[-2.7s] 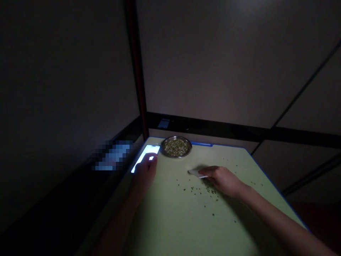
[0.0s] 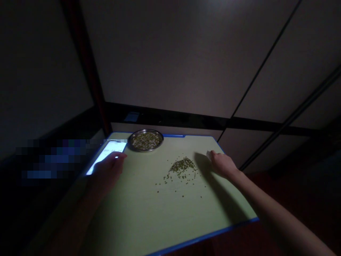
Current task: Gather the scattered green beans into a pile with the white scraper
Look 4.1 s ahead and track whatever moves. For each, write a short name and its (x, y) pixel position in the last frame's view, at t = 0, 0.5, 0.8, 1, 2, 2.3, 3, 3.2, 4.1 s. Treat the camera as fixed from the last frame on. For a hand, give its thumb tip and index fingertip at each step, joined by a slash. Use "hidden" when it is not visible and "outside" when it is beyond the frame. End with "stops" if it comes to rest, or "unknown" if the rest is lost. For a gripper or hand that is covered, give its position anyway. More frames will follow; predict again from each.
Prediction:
white plastic scraper: (211, 156) (214, 160) (212, 167) (213, 176) (206, 184) (204, 183) (205, 170) (203, 172) (206, 173)
right hand: (215, 161)/(212, 157) (219, 161)/(218, 160) (219, 171)/(214, 167) (224, 181)/(217, 177) (220, 190)/(211, 187) (219, 191)/(209, 188) (213, 173)/(207, 172) (212, 173)/(206, 173) (214, 175)/(206, 174)

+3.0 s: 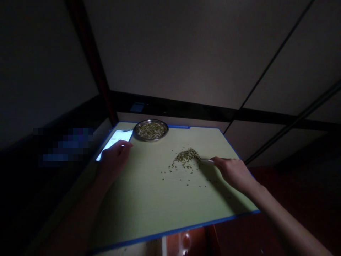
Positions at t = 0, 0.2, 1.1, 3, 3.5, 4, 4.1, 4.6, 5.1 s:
white plastic scraper: (209, 161) (208, 163) (211, 164) (201, 169) (202, 173) (200, 178) (198, 177) (200, 177) (197, 179)
right hand: (218, 164)/(212, 163) (217, 165)/(210, 164) (219, 166)/(211, 165) (211, 169)/(202, 168) (214, 172)/(203, 173) (214, 180)/(202, 180) (213, 179)/(200, 179) (213, 178)/(200, 178) (210, 181)/(196, 181)

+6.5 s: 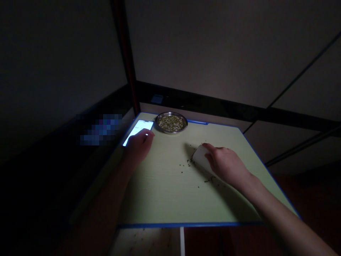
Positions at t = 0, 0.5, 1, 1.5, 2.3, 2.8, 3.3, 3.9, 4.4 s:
white plastic scraper: (201, 158) (199, 157) (224, 156) (230, 152) (222, 156) (212, 157) (204, 152) (200, 145) (223, 156)
right hand: (208, 156)/(203, 146) (206, 155)/(201, 146) (231, 154)/(226, 152) (236, 148)/(230, 148) (225, 151)/(217, 151) (215, 151)/(209, 150) (207, 146)/(201, 143) (203, 140)/(199, 135) (225, 149)/(218, 145)

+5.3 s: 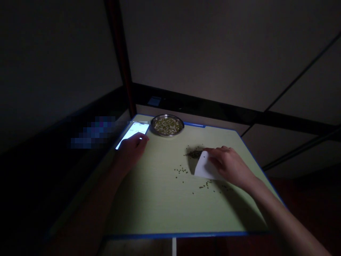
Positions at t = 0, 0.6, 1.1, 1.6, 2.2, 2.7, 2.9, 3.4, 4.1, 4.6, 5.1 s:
white plastic scraper: (207, 167) (210, 163) (212, 156) (193, 157) (194, 155) (198, 145) (188, 150) (173, 163) (174, 169) (190, 176) (210, 177)
pile of green beans: (194, 154) (194, 154) (196, 154) hidden hidden (202, 156) stops
right hand: (214, 159)/(204, 152) (213, 155)/(205, 148) (215, 149)/(209, 142) (198, 150)/(194, 142) (200, 147)/(196, 141) (201, 138)/(199, 137) (192, 146)/(188, 146) (175, 157)/(171, 160) (175, 161)/(170, 164) (189, 168)/(184, 172) (210, 168)/(204, 171)

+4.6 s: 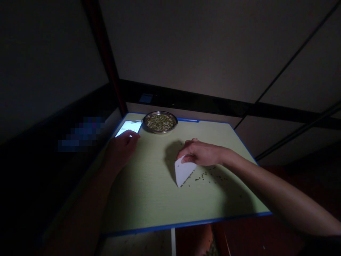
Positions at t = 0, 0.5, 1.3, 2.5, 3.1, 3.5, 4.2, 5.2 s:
white plastic scraper: (184, 170) (204, 169) (178, 158) (200, 172) (215, 162) (238, 157) (219, 174) (205, 198)
left hand: (137, 136)/(139, 139) (138, 136)/(139, 139) (138, 137)/(139, 140) (136, 138)/(137, 140) (150, 143)/(151, 147) (151, 143)/(151, 147) (153, 145)/(151, 148) (152, 145)/(150, 149)
right hand: (184, 162)/(178, 166) (204, 161)/(198, 164) (180, 150)/(176, 153) (201, 162)/(196, 164) (215, 153)/(213, 154) (237, 147)/(236, 149) (221, 163)/(224, 163) (197, 184)/(201, 181)

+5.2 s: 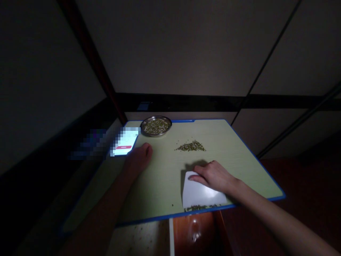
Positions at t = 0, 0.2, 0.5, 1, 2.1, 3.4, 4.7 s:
white plastic scraper: (201, 191) (202, 193) (202, 193) (187, 178) (184, 194) (206, 147) (215, 147)
pile of green beans: (191, 146) (191, 146) (191, 146) (191, 146) (191, 146) (190, 147) (186, 153)
right hand: (192, 179)/(198, 177) (191, 181)/(198, 178) (192, 183)/(198, 179) (180, 172)/(189, 166) (172, 185)/(178, 176) (207, 137)/(208, 139) (217, 135)/(218, 136)

